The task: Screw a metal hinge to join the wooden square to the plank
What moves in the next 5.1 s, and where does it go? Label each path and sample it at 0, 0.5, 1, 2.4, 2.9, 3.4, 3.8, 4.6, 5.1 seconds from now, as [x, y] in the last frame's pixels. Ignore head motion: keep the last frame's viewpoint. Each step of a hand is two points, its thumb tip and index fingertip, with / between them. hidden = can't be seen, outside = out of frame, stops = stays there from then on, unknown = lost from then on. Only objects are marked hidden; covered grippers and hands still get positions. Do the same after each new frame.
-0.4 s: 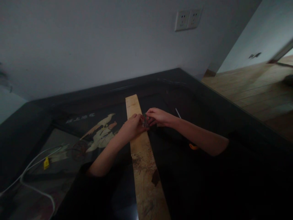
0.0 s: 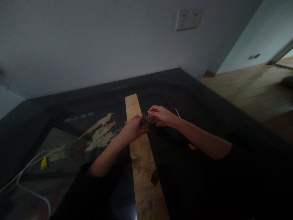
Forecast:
small wooden square: [164, 121] [164, 121] [164, 121] [160, 125] [156, 124] [155, 124] [155, 124] [155, 123] [152, 126]
small silver screw: [150, 117] hidden hidden hidden hidden hidden hidden [152, 110] [144, 117]
right hand: [148, 113]/[150, 114] [166, 110]/[162, 110] [170, 110]/[163, 113] [162, 127]/[160, 118] [155, 118]/[152, 116] [155, 118]/[152, 115] [156, 117]/[152, 115] [154, 110]/[149, 104] [144, 118]/[144, 117]

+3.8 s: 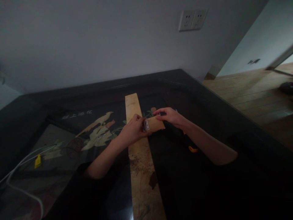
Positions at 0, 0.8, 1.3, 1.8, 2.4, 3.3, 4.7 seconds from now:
yellow and black screwdriver: [185, 134] [185, 134] [185, 134] [185, 134] [185, 134] [185, 134] [167, 88]
small silver screw: hidden [153, 110] [144, 118] [144, 120] hidden hidden hidden
right hand: [156, 118]/[152, 115] [154, 110]/[150, 104] [144, 118]/[144, 117] [146, 119]/[144, 119] [147, 120]/[144, 121] [147, 120]/[144, 121] [178, 77]/[180, 65]

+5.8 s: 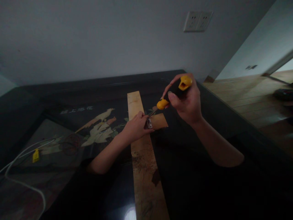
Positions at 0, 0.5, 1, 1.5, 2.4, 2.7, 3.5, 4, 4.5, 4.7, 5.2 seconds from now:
yellow and black screwdriver: [168, 99] [165, 97] [152, 94] [148, 95] [145, 96] [146, 97] [148, 98] [149, 97] [151, 97] [150, 98] [152, 97]
right hand: [166, 93]/[168, 80] [160, 96]/[160, 82] [147, 93]/[143, 78] [136, 93]/[138, 88] [133, 92]/[133, 89] [144, 92]/[134, 89] [143, 98]/[138, 91] [136, 86]/[138, 85] [146, 96]/[139, 90] [140, 92]/[142, 88] [136, 83]/[141, 85]

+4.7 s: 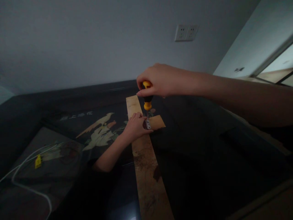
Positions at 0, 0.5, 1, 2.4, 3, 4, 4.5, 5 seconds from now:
right hand: [138, 95]/[141, 92] [135, 88]/[139, 90] [135, 93]/[140, 94] [143, 97]/[138, 92] [141, 92]/[140, 92] [134, 96]/[138, 89] [129, 93]/[139, 89] unknown

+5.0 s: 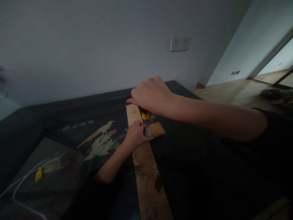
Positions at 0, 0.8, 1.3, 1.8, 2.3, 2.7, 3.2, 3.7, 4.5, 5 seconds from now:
yellow and black screwdriver: [145, 112] [143, 112] [149, 109] [154, 110] [159, 111] [163, 112] stops
left hand: [152, 138]/[146, 130] [152, 138]/[146, 129] [152, 138]/[147, 128] [152, 138]/[146, 127] [151, 138]/[147, 127] [151, 137]/[147, 127] [144, 133]/[147, 130] [146, 135]/[149, 131] stops

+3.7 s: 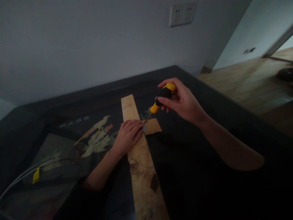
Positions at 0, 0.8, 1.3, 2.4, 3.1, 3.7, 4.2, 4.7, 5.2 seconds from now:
yellow and black screwdriver: [157, 105] [158, 105] [159, 105] [173, 114] [172, 124] [169, 128] [168, 129] stops
small silver screw: hidden hidden hidden hidden [98, 142] [109, 136] [146, 125] hidden hidden
left hand: [142, 130]/[145, 126] [141, 130]/[145, 126] [142, 131]/[145, 126] [104, 131]/[106, 129] [97, 143]/[95, 143] [105, 136]/[102, 136] [145, 125]/[145, 123] [145, 127]/[146, 126] [146, 129]/[147, 127]
right hand: [157, 99]/[158, 87] [158, 99]/[159, 87] [159, 98]/[159, 86] [169, 94]/[168, 89] [171, 109]/[169, 107] [167, 114]/[166, 112] [165, 115]/[165, 113] stops

